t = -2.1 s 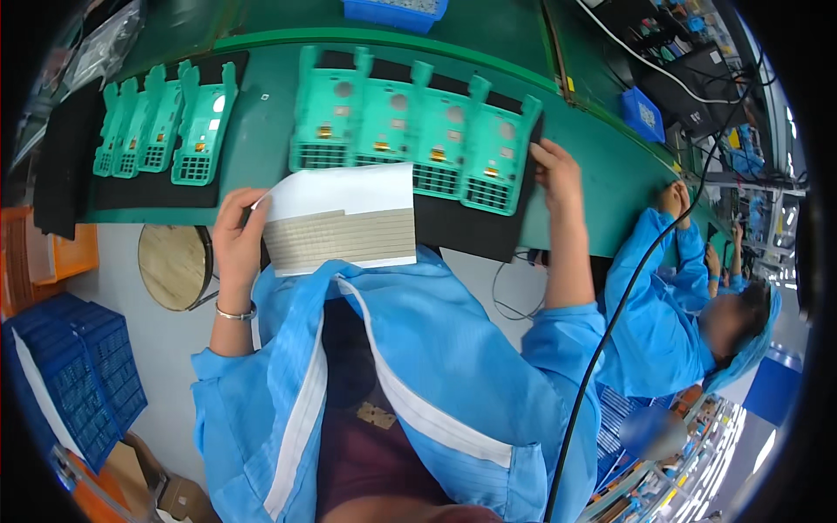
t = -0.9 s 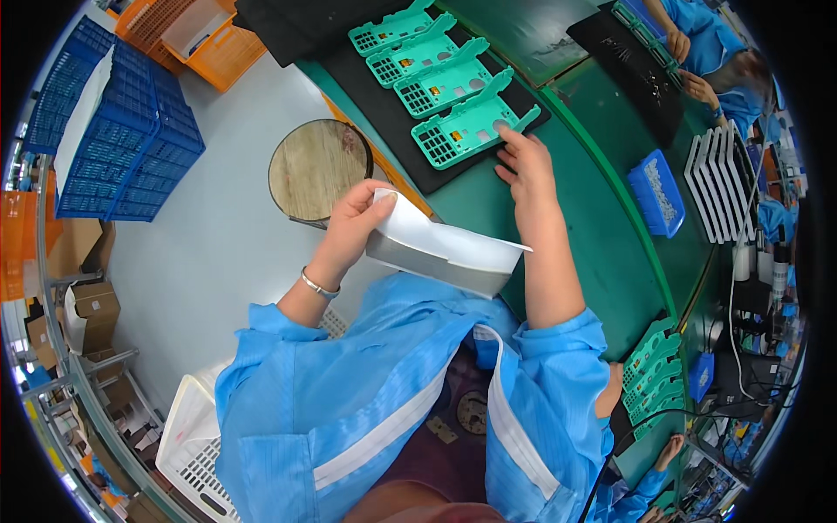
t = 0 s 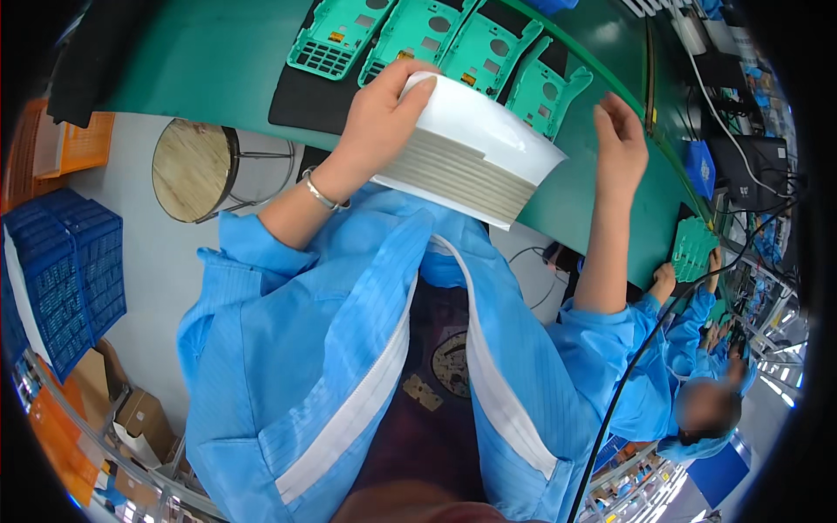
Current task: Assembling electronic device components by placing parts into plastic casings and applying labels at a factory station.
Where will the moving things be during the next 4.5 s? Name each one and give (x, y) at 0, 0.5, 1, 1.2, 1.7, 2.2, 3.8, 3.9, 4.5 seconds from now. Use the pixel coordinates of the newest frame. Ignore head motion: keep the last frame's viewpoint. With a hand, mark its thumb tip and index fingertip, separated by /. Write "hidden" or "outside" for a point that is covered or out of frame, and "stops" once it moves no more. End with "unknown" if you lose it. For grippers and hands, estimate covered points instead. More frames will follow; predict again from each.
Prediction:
white sheet of grey adhesive strips: (471, 154) (507, 161) (513, 162) (522, 172) (522, 172) (517, 169) hidden (512, 157) (510, 154)
small grey adhesive strip: hidden hidden (529, 165) (566, 125) (563, 122) hidden hidden hidden hidden
left hand: (436, 90)/(436, 78) (473, 161)/(500, 141) (489, 162)/(507, 141) (492, 170)/(510, 149) stops
right hand: (594, 112)/(600, 100) (523, 164)/(522, 158) (543, 164)/(543, 159) (577, 133)/(577, 130) (574, 125)/(573, 123) (560, 148)/(558, 142) (538, 87)/(543, 87) (542, 89)/(546, 89) (518, 162)/(521, 160)

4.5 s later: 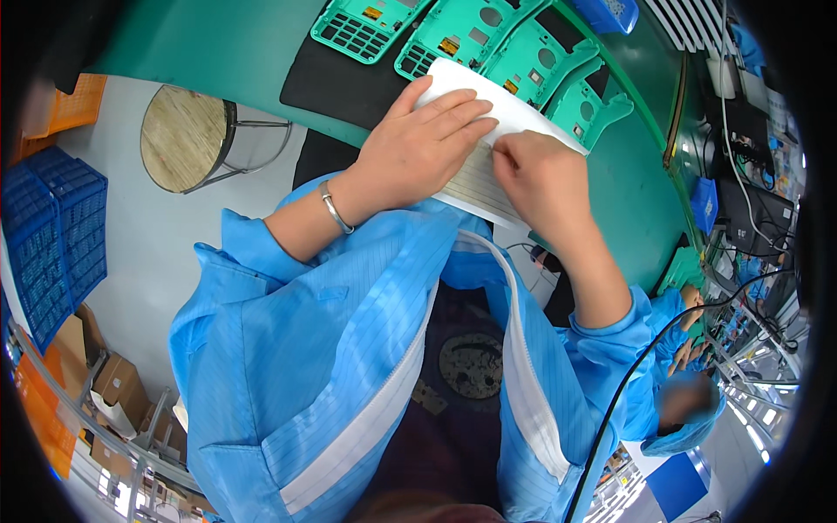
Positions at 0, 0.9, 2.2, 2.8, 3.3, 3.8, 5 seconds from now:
white sheet of grey adhesive strips: (494, 144) (487, 133) (487, 128) (491, 138) (490, 138) (489, 132) outside
small grey adhesive strip: hidden hidden (459, 137) outside outside (404, 0) hidden
left hand: (464, 142)/(490, 122) (450, 129)/(467, 104) (440, 121)/(464, 90) (444, 127)/(465, 106) (446, 129)/(466, 106) (442, 130)/(463, 103) outside
right hand: (503, 155)/(507, 153) (490, 38)/(496, 35) (481, 144)/(487, 144) outside outside/(432, 0) (535, 56)/(538, 37) (636, 57)/(624, 30)

